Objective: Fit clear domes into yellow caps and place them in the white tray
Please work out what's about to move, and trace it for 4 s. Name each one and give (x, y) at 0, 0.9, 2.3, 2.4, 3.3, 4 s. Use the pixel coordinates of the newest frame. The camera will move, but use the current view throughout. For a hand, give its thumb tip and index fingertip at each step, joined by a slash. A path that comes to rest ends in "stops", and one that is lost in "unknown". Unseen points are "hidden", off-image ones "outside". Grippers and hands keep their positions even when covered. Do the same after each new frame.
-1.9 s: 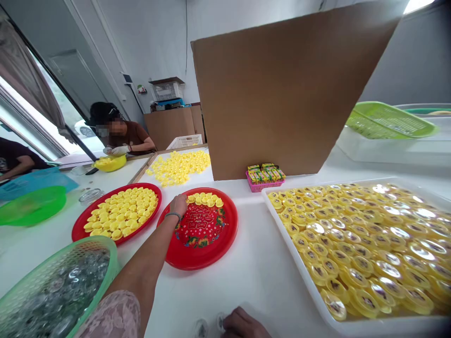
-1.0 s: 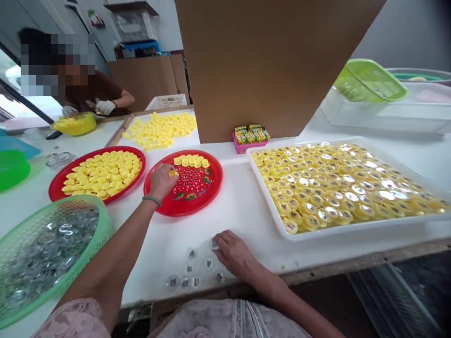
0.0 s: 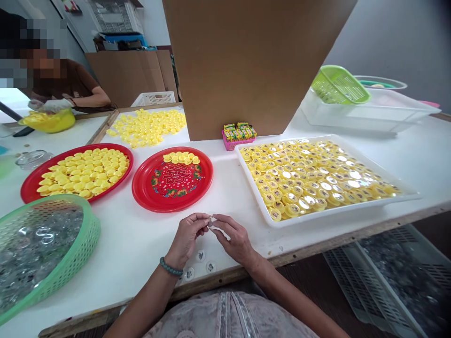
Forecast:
yellow plastic cap: (203, 219) (202, 219) (202, 219) (202, 219) (209, 228) (210, 229)
clear plastic dome: (212, 223) (216, 223) (209, 237) (212, 235) (214, 226) (214, 228)
left hand: (211, 220)/(211, 218) (214, 223)/(213, 222) (207, 233)/(203, 237) (206, 230)/(206, 232) (207, 222)/(211, 222) (209, 224)/(206, 221)
right hand: (219, 231)/(211, 226) (220, 219)/(219, 226) (209, 240)/(203, 228) (210, 236)/(206, 225) (214, 231)/(209, 222) (211, 233)/(205, 226)

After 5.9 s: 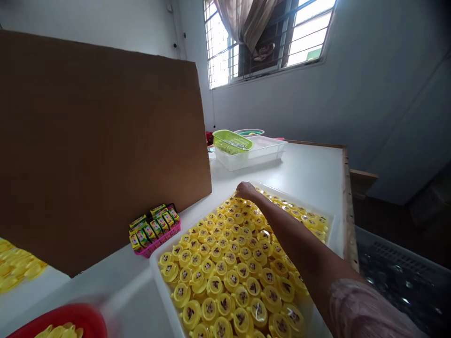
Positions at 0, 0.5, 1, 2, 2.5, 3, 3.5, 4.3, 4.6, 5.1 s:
right hand: (235, 193)/(237, 192) (234, 193)/(235, 190) (199, 328)/(173, 331) unknown

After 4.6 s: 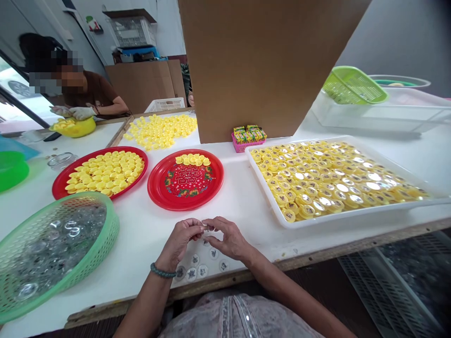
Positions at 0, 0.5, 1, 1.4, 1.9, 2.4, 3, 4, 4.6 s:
clear plastic dome: (206, 231) (211, 226) (210, 225) (211, 227) (211, 227) (225, 215) (224, 215) (220, 217) (215, 218)
yellow plastic cap: (179, 160) (179, 160) (179, 160) (179, 160) (179, 160) (179, 160) (179, 167) (216, 217) (217, 221)
left hand: (205, 228)/(203, 230) (210, 226)/(209, 227) (209, 226)/(209, 228) (212, 228)/(212, 229) (211, 224)/(209, 229) (178, 161)/(184, 153) (180, 164)/(180, 162) (210, 222)/(215, 216) (212, 217)/(213, 214)
right hand: (207, 240)/(202, 223) (209, 232)/(207, 218) (210, 232)/(206, 218) (208, 234)/(207, 223) (212, 233)/(207, 221) (224, 220)/(221, 211) (221, 220)/(220, 213) (218, 221)/(215, 213) (216, 223)/(210, 215)

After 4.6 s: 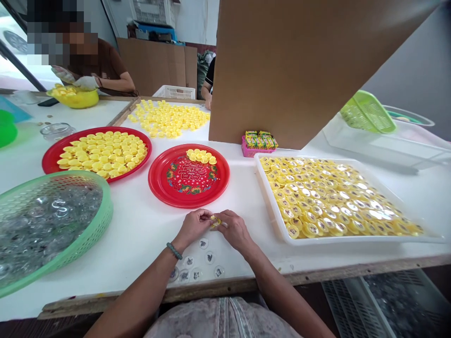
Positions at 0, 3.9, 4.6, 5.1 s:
clear plastic dome: (209, 257) hidden (199, 237) (212, 226)
left hand: (214, 220)/(214, 216) (239, 196)/(235, 195) (207, 229)/(203, 228) (212, 224)/(213, 222)
right hand: (216, 226)/(212, 217) (384, 185)/(372, 173) (211, 253)/(207, 253) (219, 224)/(215, 229)

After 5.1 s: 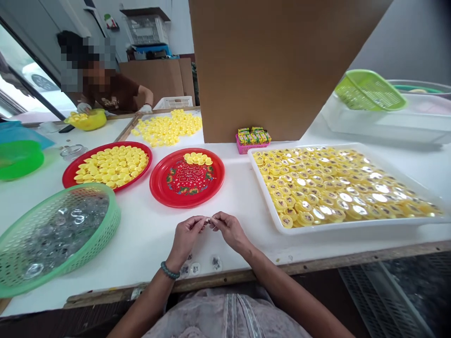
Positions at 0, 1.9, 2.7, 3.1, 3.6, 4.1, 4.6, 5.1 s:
yellow plastic cap: (187, 157) (185, 157) (208, 219) (208, 220) stops
left hand: (205, 220)/(207, 219) (183, 159)/(185, 157) (207, 223)/(213, 215) (203, 223)/(211, 209) (205, 220)/(212, 210) (208, 221)/(210, 209) stops
right hand: (212, 219)/(210, 224) (215, 222)/(213, 212) (218, 224)/(213, 213) (215, 225)/(209, 218) (213, 226)/(205, 219) (212, 228)/(206, 219) stops

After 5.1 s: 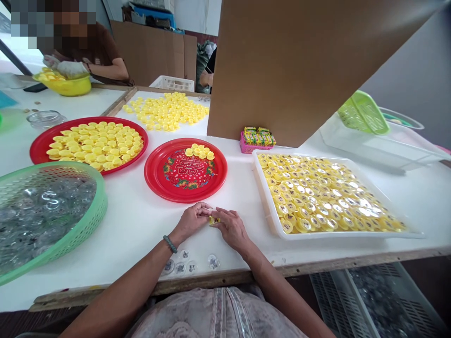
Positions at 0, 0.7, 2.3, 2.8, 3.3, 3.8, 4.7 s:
clear plastic dome: (213, 261) hidden hidden hidden hidden hidden (220, 213)

